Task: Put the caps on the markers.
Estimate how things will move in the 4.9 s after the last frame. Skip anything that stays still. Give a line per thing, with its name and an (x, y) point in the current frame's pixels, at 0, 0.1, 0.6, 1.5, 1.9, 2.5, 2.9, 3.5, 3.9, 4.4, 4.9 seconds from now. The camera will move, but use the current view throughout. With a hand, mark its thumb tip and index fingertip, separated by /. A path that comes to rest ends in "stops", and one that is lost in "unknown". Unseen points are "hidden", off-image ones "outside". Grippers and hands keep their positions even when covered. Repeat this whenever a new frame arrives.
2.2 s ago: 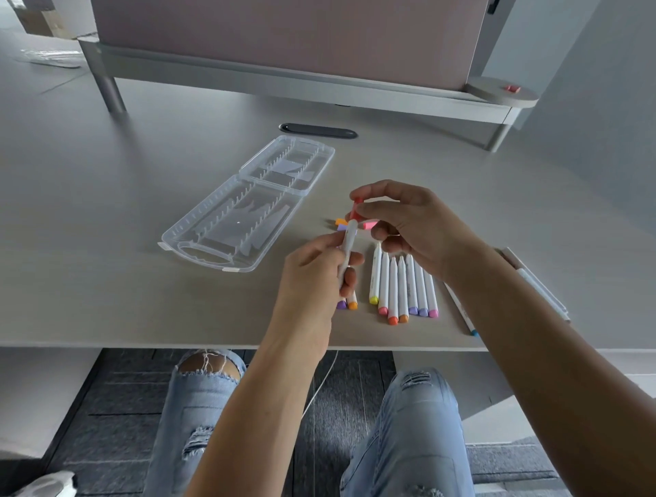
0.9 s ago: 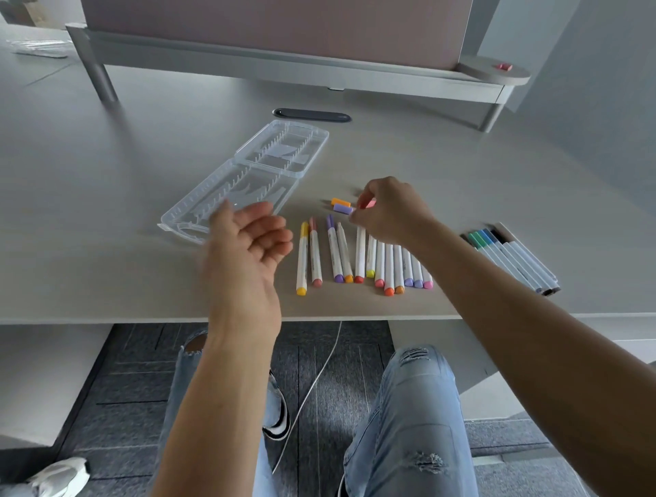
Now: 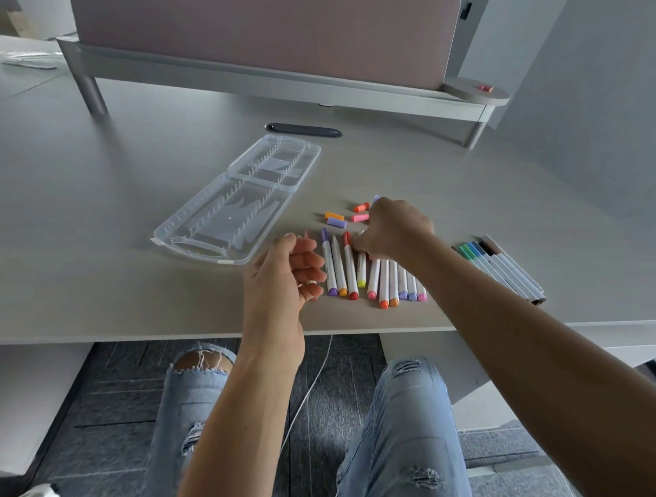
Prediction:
white marker with lime-yellow end: (362, 266) (363, 266) (379, 252) (349, 230) (362, 238) (372, 236) (378, 240) (384, 248) (368, 273) stops
lime-yellow cap: (375, 219) (375, 219) (375, 219) (379, 206) (376, 206) (376, 199) (377, 201) (370, 218) (367, 228) (362, 240) (362, 240)
left hand: (292, 240)/(317, 250) (298, 240)/(321, 250) (380, 257)/(372, 248) (353, 251)/(359, 236) (349, 258)/(362, 240) (367, 255)/(378, 237) (370, 257)/(377, 237) (338, 248)/(353, 251) (315, 248)/(334, 254) (333, 251)/(351, 261) (328, 252)/(344, 261)
right hand: (364, 236)/(379, 232) (358, 235)/(376, 232) (383, 231)/(387, 252) (372, 212)/(369, 206) (383, 212)/(365, 208) (381, 201)/(373, 193) (383, 205)/(376, 202) (379, 221)/(380, 230) (365, 231)/(377, 231) (374, 245)/(391, 248) (374, 238)/(389, 227)

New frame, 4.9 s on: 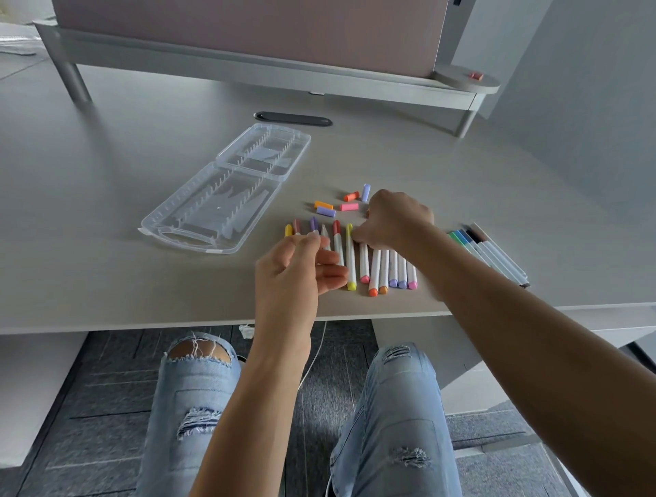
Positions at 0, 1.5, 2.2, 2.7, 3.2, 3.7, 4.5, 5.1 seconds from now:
white marker with coral-pink end: (364, 259) (327, 198) (302, 195) (331, 208) (341, 210) (357, 216) (377, 263) (377, 263)
coral-pink cap: (350, 207) (350, 207) (347, 193) (351, 187) (351, 183) (364, 188) (361, 234) (361, 234)
left hand: (315, 240)/(331, 249) (329, 220)/(336, 208) (307, 220)/(320, 212) (323, 234)/(339, 226) (340, 231)/(352, 216) (342, 227)/(357, 223) (313, 250)/(332, 253) (344, 258)/(363, 262)
right hand: (363, 227)/(378, 216) (375, 209)/(386, 215) (345, 193)/(344, 192) (360, 192)/(342, 192) (359, 182)/(351, 181) (370, 188)/(362, 190) (403, 224)/(405, 233) (414, 245)/(428, 247)

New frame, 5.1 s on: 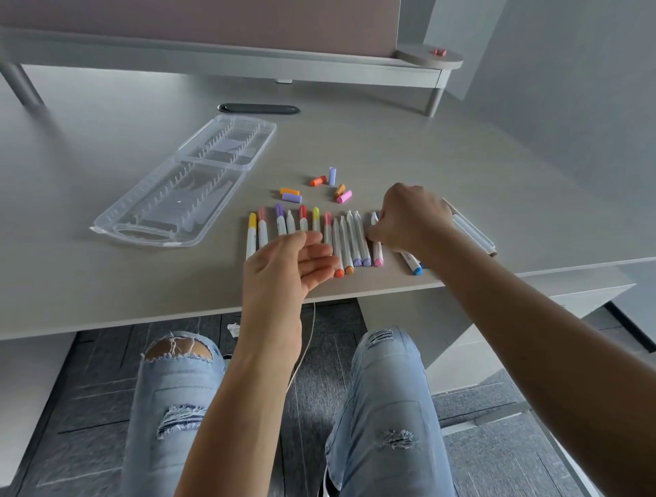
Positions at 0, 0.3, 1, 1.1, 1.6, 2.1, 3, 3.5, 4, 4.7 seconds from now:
white marker with pink end: (376, 240) (373, 233) (331, 212) (327, 209) (309, 204) (324, 225) (342, 227) (378, 228) (375, 249) (377, 257)
pink cap: (344, 196) (344, 196) (344, 196) (345, 196) (342, 191) (340, 187) (349, 190) (376, 190) hidden hidden
left hand: (302, 239)/(322, 242) (316, 237)/(328, 238) (337, 232)/(343, 226) (328, 227)/(336, 219) (311, 223)/(313, 226) (321, 236)/(334, 217) (344, 243)/(346, 220) (334, 249)/(349, 246) (274, 241)/(295, 239) (279, 257)/(300, 256)
right hand: (380, 223)/(393, 224) (363, 218)/(386, 225) (356, 189)/(365, 200) (346, 194)/(368, 203) (339, 191)/(346, 187) (335, 173)/(337, 181) (354, 184)/(348, 183) (375, 187)/(371, 189) (362, 206)/(361, 205) (361, 218)/(364, 224)

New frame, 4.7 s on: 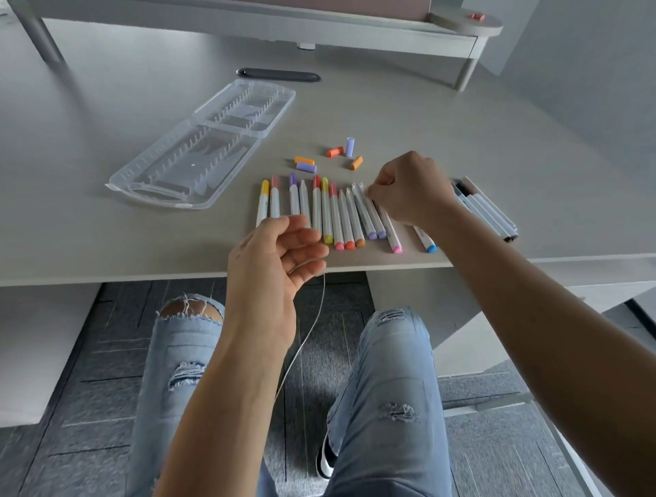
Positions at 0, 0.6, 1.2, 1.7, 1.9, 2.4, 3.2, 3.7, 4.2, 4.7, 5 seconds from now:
white marker with lavender end: (363, 211) (363, 211) (363, 211) (360, 213) (361, 213) (356, 199) (263, 194) (305, 184) (339, 192) (375, 207) (363, 215)
lavender cap: (306, 167) (306, 167) (306, 167) (306, 167) (306, 167) (306, 167) (301, 165) (327, 158) (354, 165) (373, 175) (364, 178)
left hand: (288, 221)/(309, 222) (299, 233)/(320, 235) (288, 242)/(308, 241) (270, 240)/(290, 240) (272, 238)/(293, 238) (356, 215)/(346, 197) (281, 211)/(281, 184) (302, 216)/(310, 184) (333, 216)/(352, 201) (356, 218)/(370, 217) (323, 218)/(337, 219)
right hand: (375, 190)/(378, 197) (367, 191)/(377, 190) (367, 188)/(377, 188) (351, 191)/(374, 191) (348, 188)/(377, 195) (353, 186)/(374, 204) (299, 163)/(309, 167) (339, 158)/(321, 160) (360, 166)/(354, 168) (367, 162)/(369, 171) (353, 179)/(361, 180)

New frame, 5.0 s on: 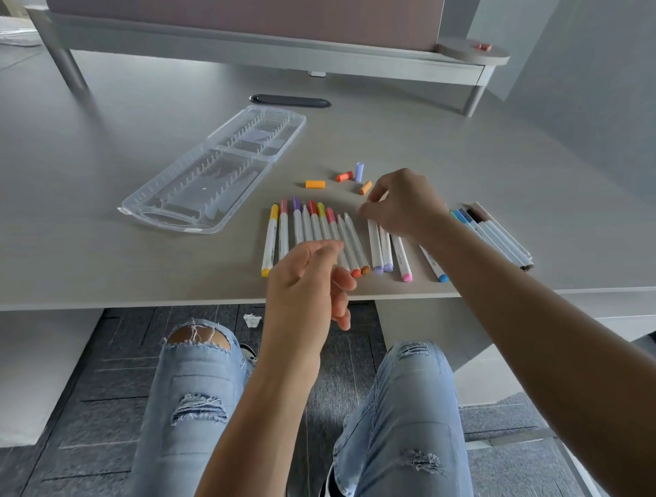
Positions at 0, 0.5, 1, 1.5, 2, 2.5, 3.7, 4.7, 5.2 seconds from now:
lavender cap: (375, 207) (357, 214) stops
white marker with periwinkle end: (385, 247) (386, 244) (373, 232) (373, 230) (356, 187) (325, 178) (364, 223) (397, 238) (379, 248)
periwinkle cap: (359, 172) (359, 172) (359, 172) (359, 172) (359, 172) (360, 167) (376, 193) (393, 201) hidden
left hand: (333, 248)/(348, 249) (335, 247)/(353, 250) (340, 234)/(348, 236) (349, 232)/(356, 231) (361, 210)/(351, 196) (339, 203)/(338, 185) (352, 245)/(373, 225) (353, 275)/(372, 278) (305, 274)/(326, 276)
right hand: (363, 205)/(371, 206) (381, 218)/(401, 226) (381, 201)/(402, 212) (353, 213)/(386, 215) (352, 183)/(361, 201) (357, 169)/(361, 173) (393, 191)/(366, 184) (397, 194)/(387, 199) (368, 207)/(365, 207)

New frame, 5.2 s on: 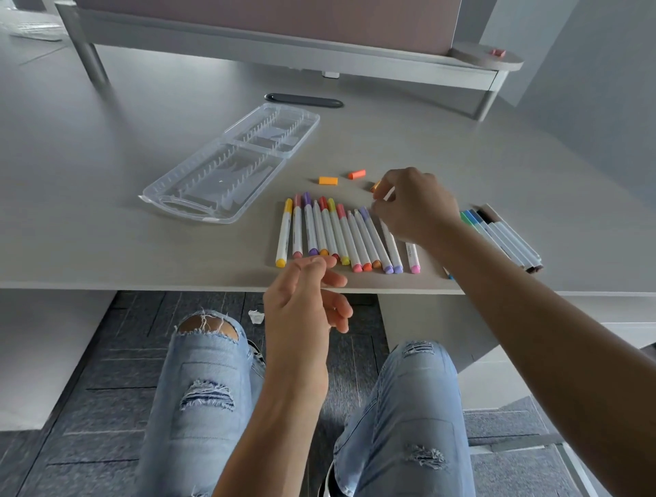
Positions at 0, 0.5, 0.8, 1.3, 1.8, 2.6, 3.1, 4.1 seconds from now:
white marker with brown end: (367, 239) (367, 237) (366, 216) (355, 209) (343, 207) (367, 221) (368, 235) (374, 244)
brown cap: (373, 188) (373, 188) (373, 188) (377, 185) (369, 170) (380, 193) (370, 206) hidden
left hand: (320, 264)/(340, 267) (320, 251)/(333, 254) (361, 225)/(352, 215) (363, 232)/(367, 229) (348, 232)/(353, 208) (356, 253)/(375, 229) (369, 262)/(396, 245) (316, 250)/(332, 256)
right hand: (380, 204)/(378, 204) (355, 214)/(379, 213) (362, 196)/(380, 214) (376, 185)/(392, 183) (378, 180)/(364, 169) (398, 189)/(370, 192) (381, 206)/(371, 204) (366, 198)/(372, 195)

